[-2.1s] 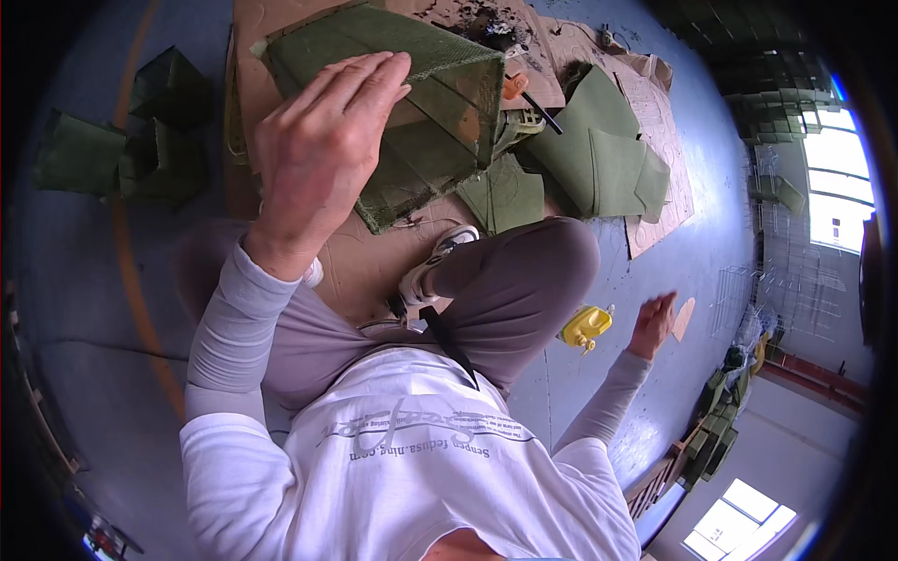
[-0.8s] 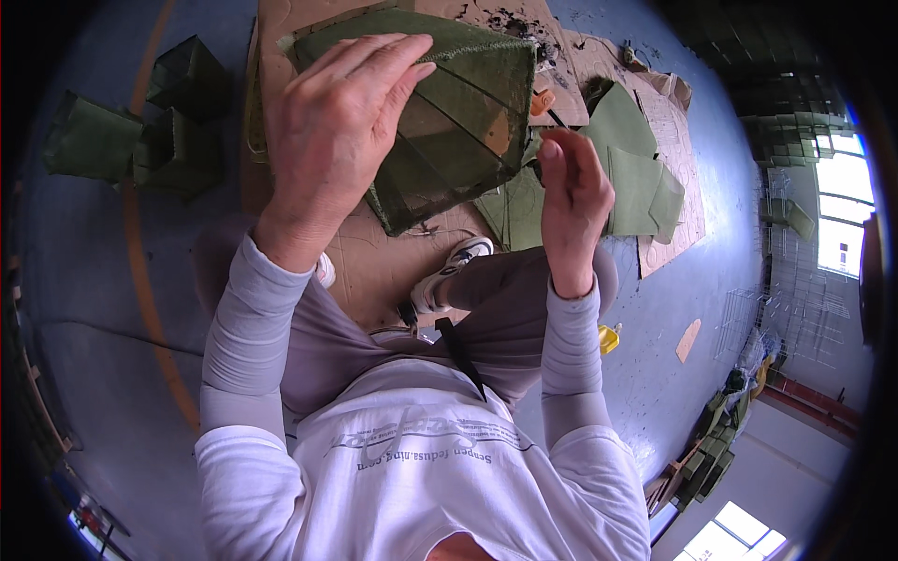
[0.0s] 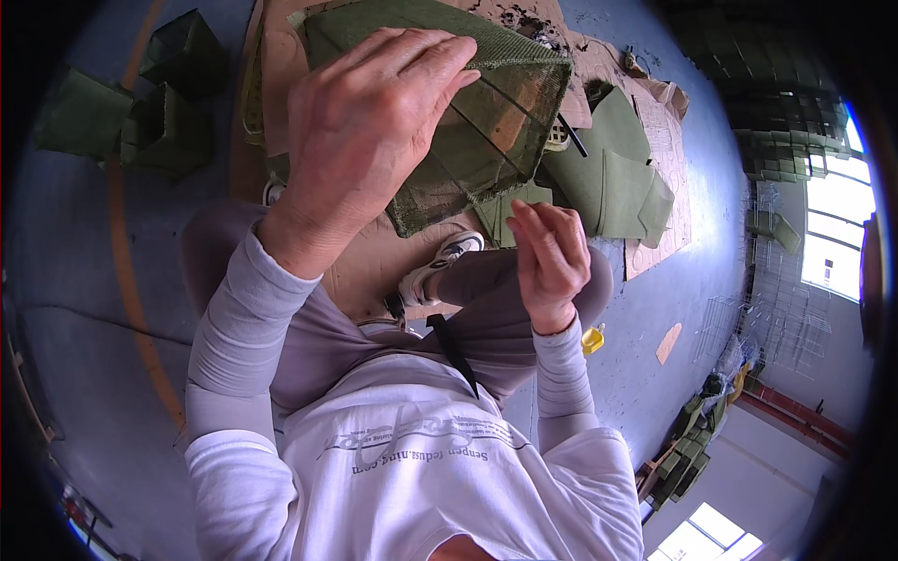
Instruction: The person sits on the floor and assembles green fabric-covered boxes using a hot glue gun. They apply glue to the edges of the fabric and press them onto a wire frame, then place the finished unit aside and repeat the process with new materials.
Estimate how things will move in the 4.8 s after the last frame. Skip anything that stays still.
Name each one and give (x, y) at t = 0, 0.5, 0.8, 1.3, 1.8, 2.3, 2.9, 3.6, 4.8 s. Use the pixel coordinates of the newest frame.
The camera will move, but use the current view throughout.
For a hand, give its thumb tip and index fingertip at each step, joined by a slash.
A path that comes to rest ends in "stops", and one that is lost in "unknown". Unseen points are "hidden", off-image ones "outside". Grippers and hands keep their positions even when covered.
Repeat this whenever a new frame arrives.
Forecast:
green fabric-covered wire box: (470, 112) (468, 110) (466, 110) (465, 105) (465, 103) (454, 98) (444, 90) (446, 82) (422, 44)
right hand: (520, 222)/(525, 201) (501, 220)/(497, 183) (495, 217)/(489, 188) (487, 213)/(482, 184) (474, 206)/(480, 178) (478, 205)/(478, 163) (447, 211)/(454, 148) (537, 65)/(523, 36) (432, 143)/(407, 163)

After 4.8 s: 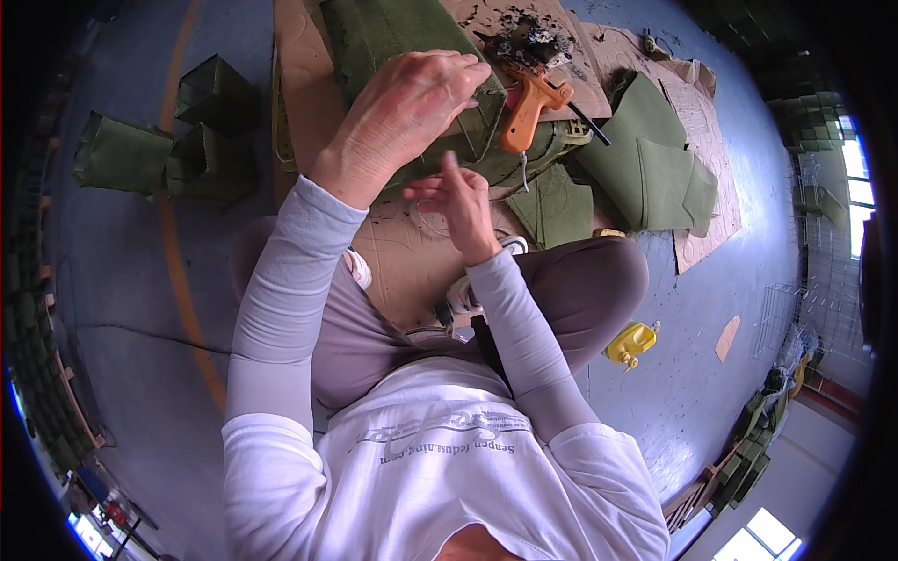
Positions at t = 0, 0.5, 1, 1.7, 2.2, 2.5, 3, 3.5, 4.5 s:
green fabric-covered wire box: (407, 63) (408, 72) (401, 63) (403, 81) (399, 88) (396, 90) (391, 84) (382, 82) (380, 75)
orange hot glue gun: (532, 95) (535, 87) (543, 64) (575, 48) (634, 186) (533, 210) (483, 190) (486, 173) (485, 189)
left hand: (463, 101)/(490, 67) (439, 87)/(453, 48) (443, 81)/(455, 43) (438, 65)/(444, 28) (438, 62)/(439, 23) (446, 81)/(448, 40) (459, 114)/(462, 76) stops
right hand: (447, 152)/(429, 174) (513, 112)/(541, 114) (516, 83)/(525, 80) (550, 63)/(559, 38) (622, 236)/(628, 178) (541, 261)/(530, 208) (495, 229)/(492, 197) (507, 210)/(503, 193) (504, 234)/(498, 209)

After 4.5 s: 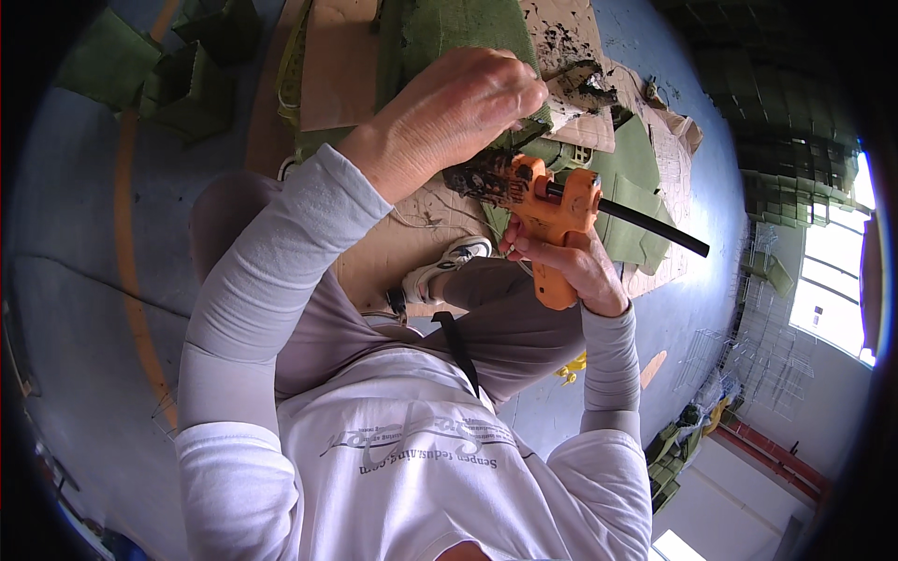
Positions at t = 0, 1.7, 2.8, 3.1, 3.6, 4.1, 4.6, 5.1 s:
green fabric-covered wire box: (456, 49) (461, 51) (476, 40) (480, 33) (474, 38) (476, 43) (475, 40) (480, 36)
orange hot glue gun: (544, 208) (547, 207) (629, 202) (590, 151) (564, 119) (579, 117) (586, 114) (586, 114)
left hand: (512, 125)/(549, 89) (514, 128)/(555, 93) (506, 37)/outside (509, 33)/outside (503, 41)/outside (521, 48)/outside (537, 10)/outside (542, 4)/outside
right hand: (520, 246)/(518, 221) (520, 244)/(521, 222) (642, 216)/(610, 191) (599, 146)/(580, 138) (580, 115)/(563, 117) (583, 125)/(594, 125) (493, 164)/(485, 126) (487, 145)/(482, 116)

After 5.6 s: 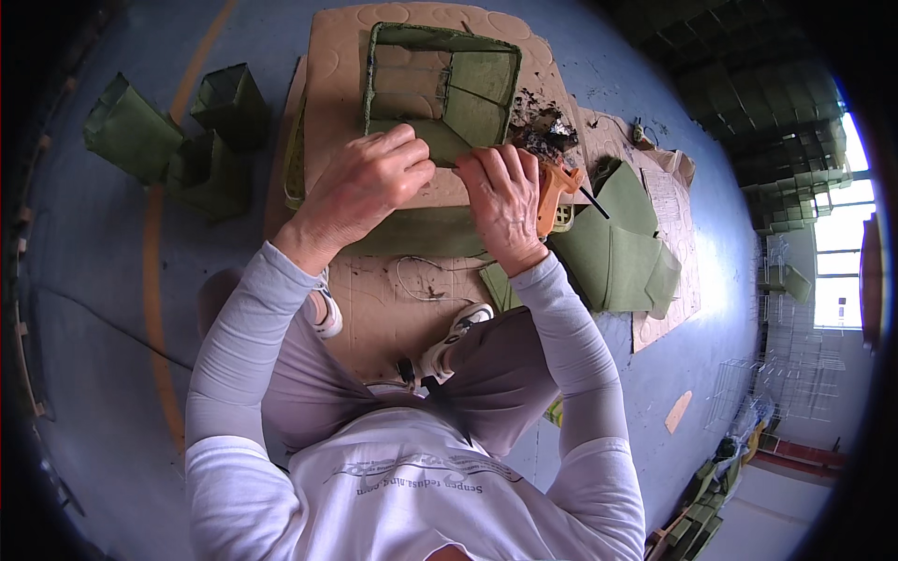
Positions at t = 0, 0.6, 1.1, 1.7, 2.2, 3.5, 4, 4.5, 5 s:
green fabric-covered wire box: (441, 95) (446, 68) (448, 67) (434, 170) (430, 168) (444, 164) (440, 159) (443, 151) (441, 145)
left hand: (416, 180)/(421, 168) (436, 113)/(442, 98) (443, 102)/(460, 74) (395, 259)/(399, 254) (392, 257)/(399, 248) (395, 256)/(401, 243) (398, 246)/(402, 233) (401, 239)/(407, 226) (407, 233)/(407, 221)
right hand: (465, 183)/(464, 159) (470, 118)/(479, 114) (476, 108)/(477, 101) (471, 272)/(471, 251) (456, 271)/(455, 249) (453, 261)/(465, 222) (473, 253)/(479, 223) (457, 256)/(456, 222) (448, 239)/(442, 200)

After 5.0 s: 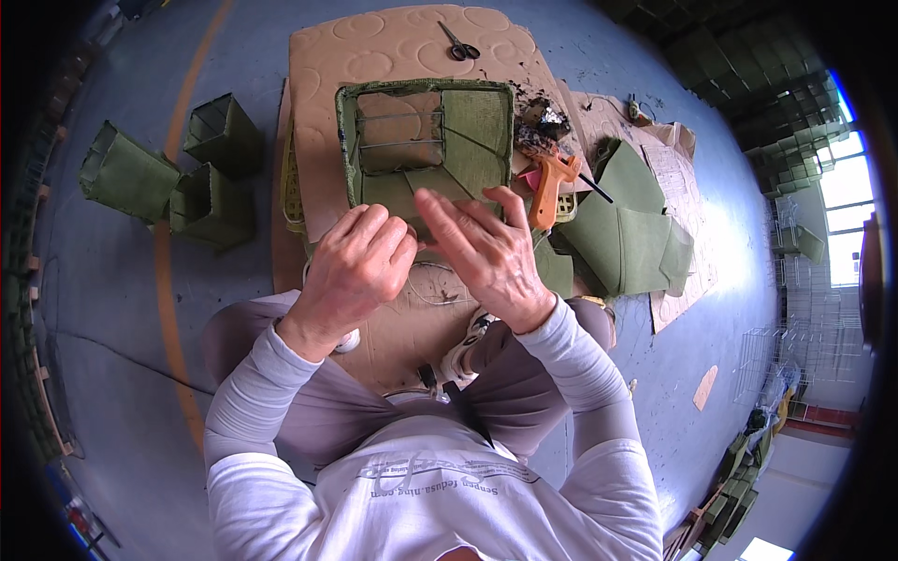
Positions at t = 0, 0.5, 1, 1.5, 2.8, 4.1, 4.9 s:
green fabric-covered wire box: (425, 154) (425, 123) (426, 89) (422, 81) (454, 128) (454, 128) (472, 114)
left hand: (403, 247)/(402, 235) (407, 211)/(412, 192) (412, 171)/(420, 154) (427, 154)/(424, 152) (484, 209)/(481, 211) (463, 211)/(465, 211) (410, 88)/(395, 66)
right hand: (446, 247)/(434, 209) (449, 218)/(443, 187) (459, 178)/(453, 151) (466, 163)/(458, 141) (536, 112)/(560, 128) (510, 80)/(510, 55) (522, 76)/(534, 84)

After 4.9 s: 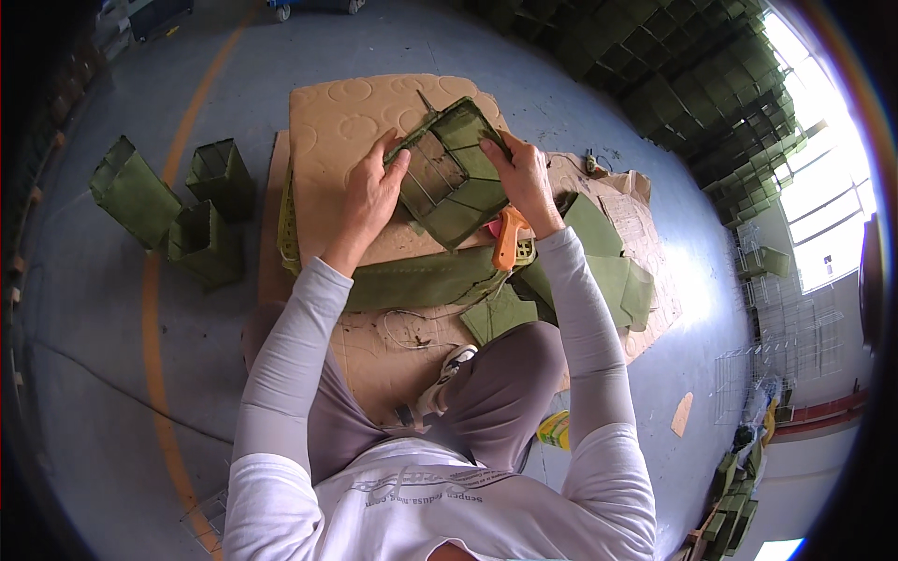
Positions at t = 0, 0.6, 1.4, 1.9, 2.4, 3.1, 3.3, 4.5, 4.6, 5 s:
green fabric-covered wire box: (449, 171) (414, 178) (407, 174) (401, 179) (397, 187) stops
left hand: (405, 149)/(393, 130) (338, 114)/(355, 107) (305, 156)/(313, 156) (311, 161)/(326, 158) (304, 162)/(314, 157) (325, 170)/(330, 164) (321, 170)/(326, 163) (330, 172)/(333, 165) stops
right hand: (488, 141)/(497, 147) (462, 150)/(473, 166) (443, 122)/(443, 103) (363, 104)/(368, 103) (372, 108)/(371, 103) (366, 111)/(366, 110) (379, 102)/(370, 97) (382, 111)/(381, 107) (388, 112)/(384, 106) (372, 114)/(370, 104)

